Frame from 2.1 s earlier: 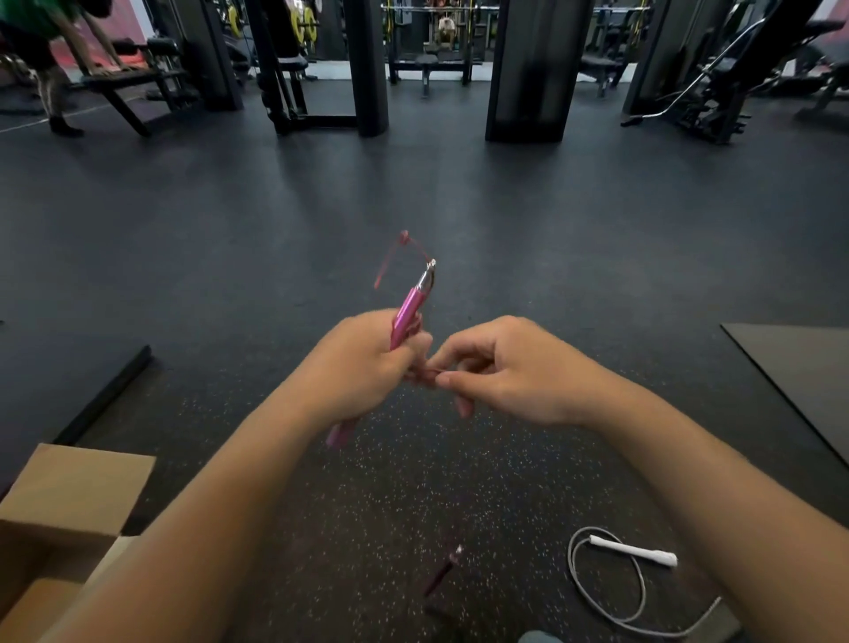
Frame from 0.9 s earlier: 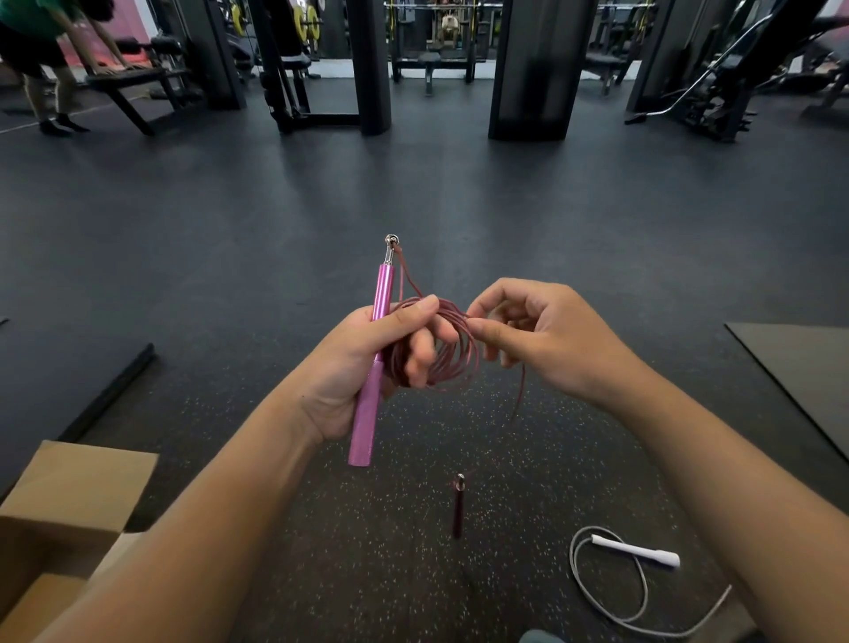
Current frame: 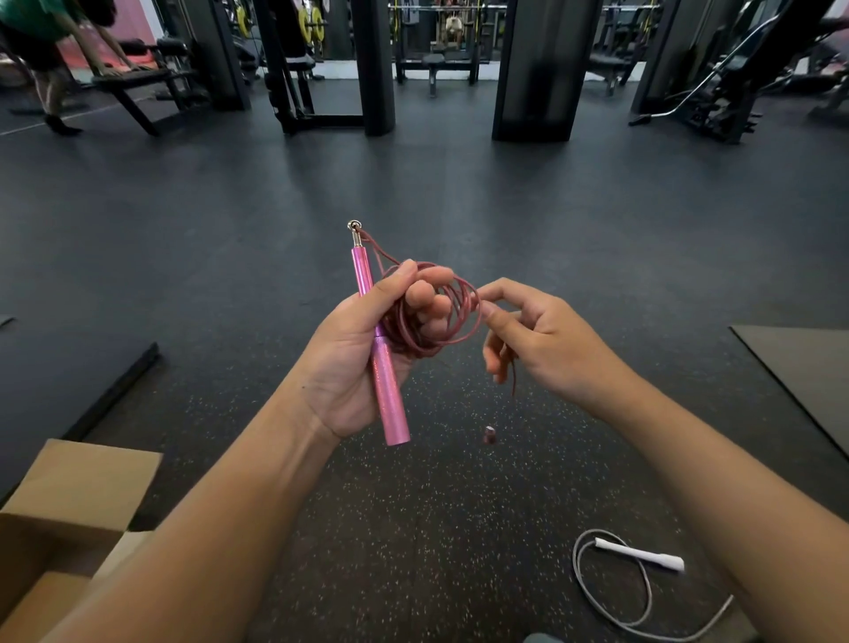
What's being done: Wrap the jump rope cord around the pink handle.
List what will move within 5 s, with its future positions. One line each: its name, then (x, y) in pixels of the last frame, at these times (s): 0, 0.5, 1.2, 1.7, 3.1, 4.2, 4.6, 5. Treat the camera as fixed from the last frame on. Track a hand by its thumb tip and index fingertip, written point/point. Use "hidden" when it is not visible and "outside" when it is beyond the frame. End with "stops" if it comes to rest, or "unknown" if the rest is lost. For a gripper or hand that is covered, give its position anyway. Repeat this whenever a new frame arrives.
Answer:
pink jump rope: (414, 318) (374, 313) (424, 355) (437, 347) (440, 369) (454, 356) (447, 353) (455, 344)
left hand: (416, 269)/(456, 280) (398, 289)/(412, 286) (455, 334)/(466, 365) (452, 310)/(459, 344) (473, 391)/(433, 411) (448, 327)/(452, 348) (455, 336)/(463, 349) (463, 321)/(459, 312)
right hand: (478, 307)/(467, 319) (419, 411)/(399, 411) (477, 326)/(485, 335) (494, 316)/(477, 336) (471, 372)/(458, 342) (476, 349)/(437, 340) (474, 353)/(448, 351) (486, 343)/(467, 344)

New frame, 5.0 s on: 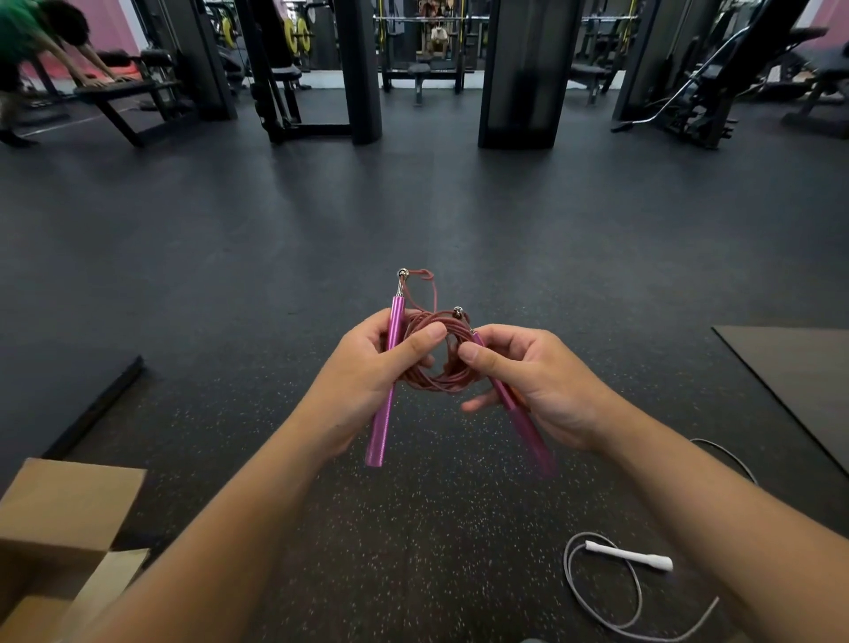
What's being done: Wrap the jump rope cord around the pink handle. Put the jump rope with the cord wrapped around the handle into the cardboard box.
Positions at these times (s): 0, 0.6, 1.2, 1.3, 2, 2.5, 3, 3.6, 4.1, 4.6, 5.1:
pink jump rope: (435, 353) (410, 358) outside outside outside outside outside outside outside stops
left hand: (442, 330)/(439, 322) (394, 348)/(396, 327) outside/(5, 439) outside outside outside outside outside outside outside outside
right hand: (466, 351)/(448, 353) (440, 347)/(423, 347) (59, 436)/(57, 448) outside outside outside outside outside outside outside outside

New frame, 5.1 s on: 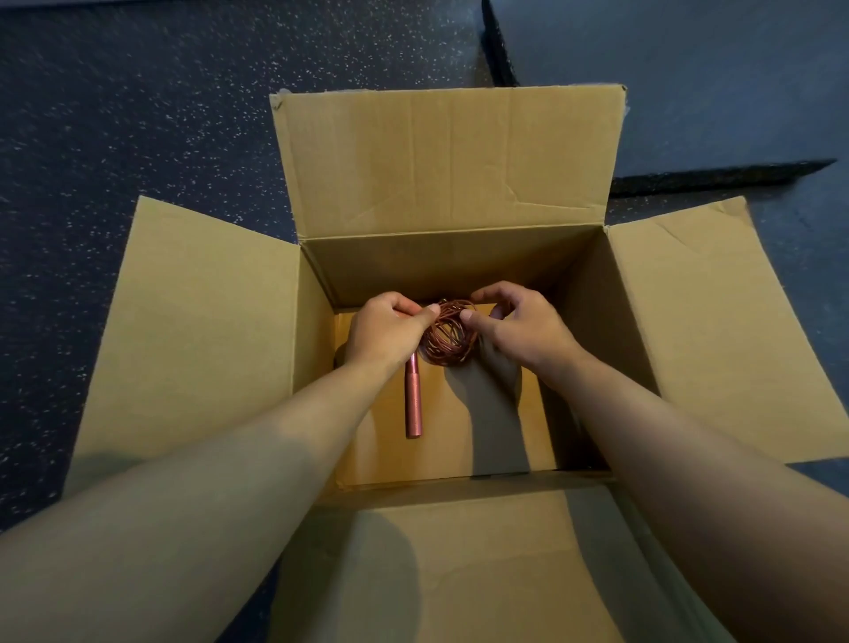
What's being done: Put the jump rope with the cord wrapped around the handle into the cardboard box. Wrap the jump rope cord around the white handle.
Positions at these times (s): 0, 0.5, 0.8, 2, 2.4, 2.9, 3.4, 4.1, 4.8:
pink jump rope: (447, 337) (461, 339) (503, 335) stops
left hand: (437, 300)/(424, 314) (465, 347)/(467, 344) outside/(829, 485) unknown
right hand: (462, 307)/(471, 293) (532, 341)/(532, 332) outside unknown

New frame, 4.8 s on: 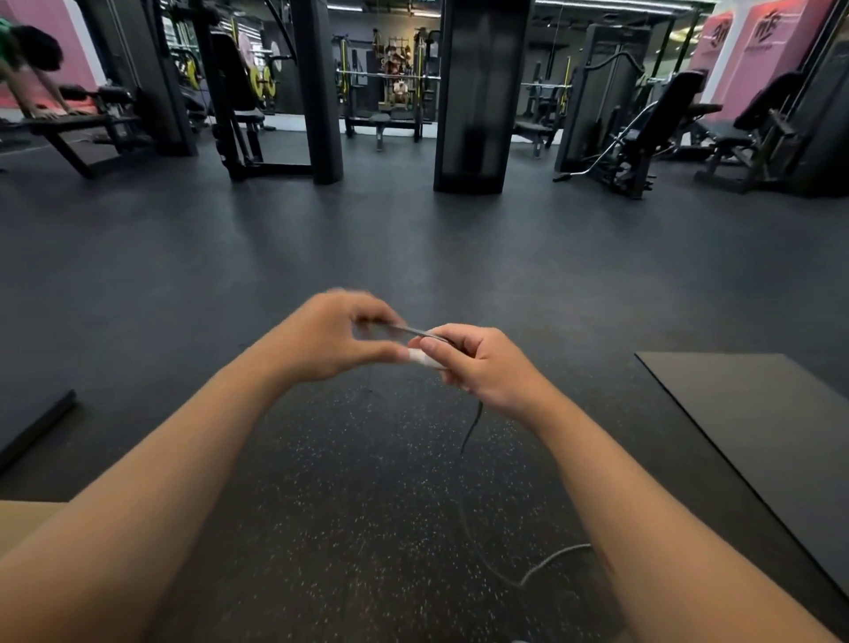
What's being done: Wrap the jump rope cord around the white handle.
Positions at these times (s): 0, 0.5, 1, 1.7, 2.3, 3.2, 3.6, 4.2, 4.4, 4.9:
gray jump rope with white handle: (427, 351) (386, 388) (385, 349) (391, 409) (363, 349) (378, 316) (375, 434) (366, 345) (364, 343) (384, 346)
left hand: (415, 350)/(404, 317) (418, 368)/(408, 371) (357, 300)/(377, 313) (402, 364)/(400, 393) (338, 294)/(348, 336) (361, 312)/(363, 311) (411, 442)/(388, 404) (364, 300)/(376, 313) (339, 297)/(354, 313) (352, 307)/(349, 314)
right hand: (424, 341)/(415, 352) (421, 336)/(413, 348) (449, 324)/(443, 374) (399, 393)/(402, 386) (466, 349)/(486, 382) (417, 325)/(425, 352) (401, 407)/(433, 413) (469, 314)/(470, 384) (432, 329)/(414, 363) (415, 327)/(421, 367)

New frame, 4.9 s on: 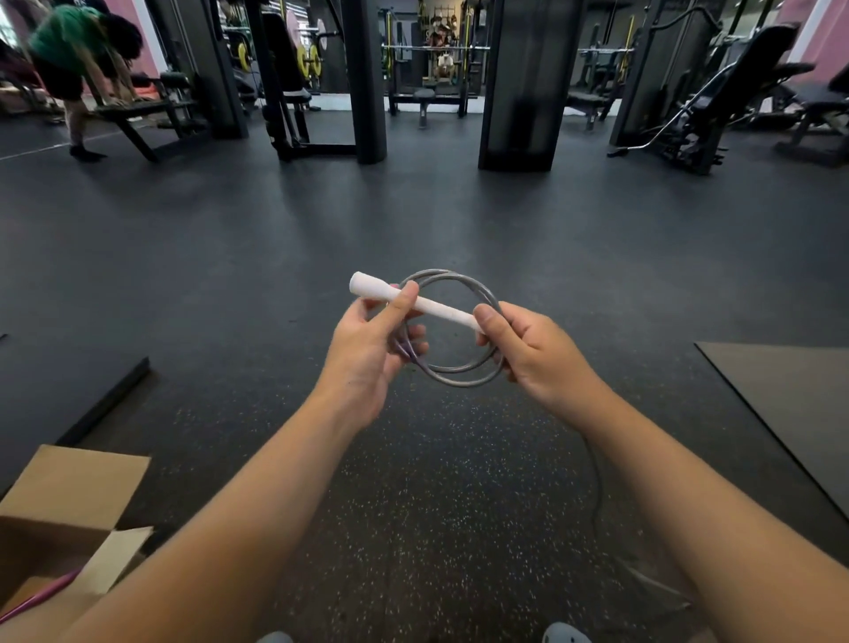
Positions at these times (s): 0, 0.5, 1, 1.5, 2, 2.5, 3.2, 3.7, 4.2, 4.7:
gray jump rope with white handle: (447, 325) (456, 406) (394, 324) (431, 313) (446, 302) (445, 412) (444, 352) (461, 316) (468, 403) (469, 395)
left hand: (413, 286)/(408, 293) (495, 387)/(470, 393) (393, 267)/(386, 301) (364, 276)/(398, 311) (422, 296)/(440, 317) (485, 431)/(493, 346) (458, 316)/(456, 315) (429, 281)/(431, 286) (487, 400)/(474, 376) (488, 355)/(473, 375)
right hand: (477, 307)/(481, 348) (456, 347)/(478, 371) (550, 309)/(562, 354) (495, 303)/(456, 336) (478, 313)/(473, 342) (465, 392)/(494, 399) (538, 275)/(520, 342) (485, 299)/(468, 309) (452, 364)/(462, 347) (495, 306)/(493, 350)

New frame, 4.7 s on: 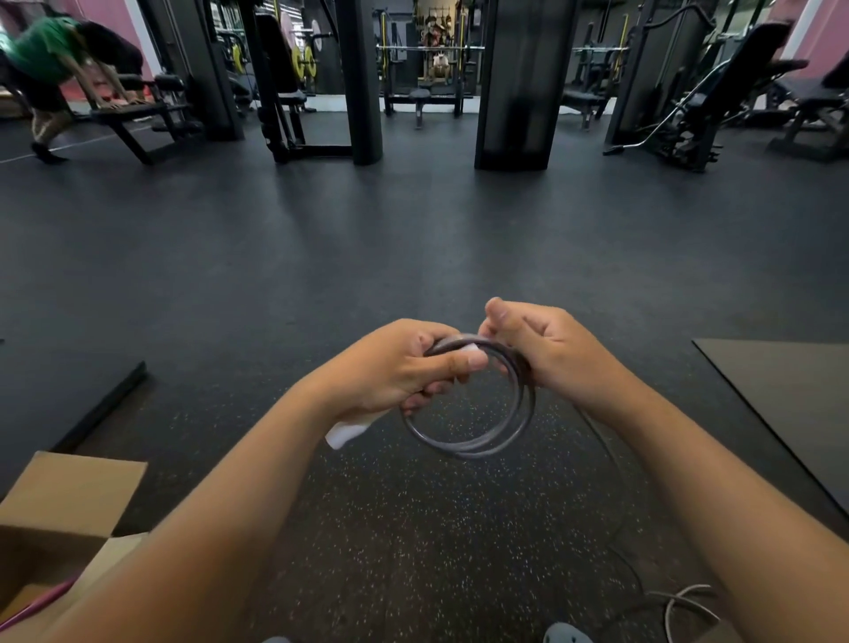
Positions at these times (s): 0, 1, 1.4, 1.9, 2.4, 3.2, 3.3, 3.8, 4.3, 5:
gray jump rope with white handle: (464, 396) (433, 294) (433, 297) (444, 371) (433, 418) (443, 309) (441, 313) (443, 322) (481, 334) (454, 401)
left hand: (483, 357)/(469, 377) (411, 296)/(429, 324) (417, 293)/(436, 324) (459, 359)/(440, 274) (485, 416)/(463, 394) (413, 255)/(420, 279) (417, 265)/(419, 288) (420, 274)/(417, 311) (422, 292)/(373, 255) (486, 368)/(459, 387)
right hand: (489, 307)/(488, 351) (469, 304)/(468, 322) (468, 310)/(458, 329) (475, 366)/(499, 369) (462, 358)/(488, 341) (516, 288)/(467, 340) (511, 284)/(441, 321) (478, 295)/(450, 302) (499, 296)/(486, 322) (496, 304)/(492, 341)

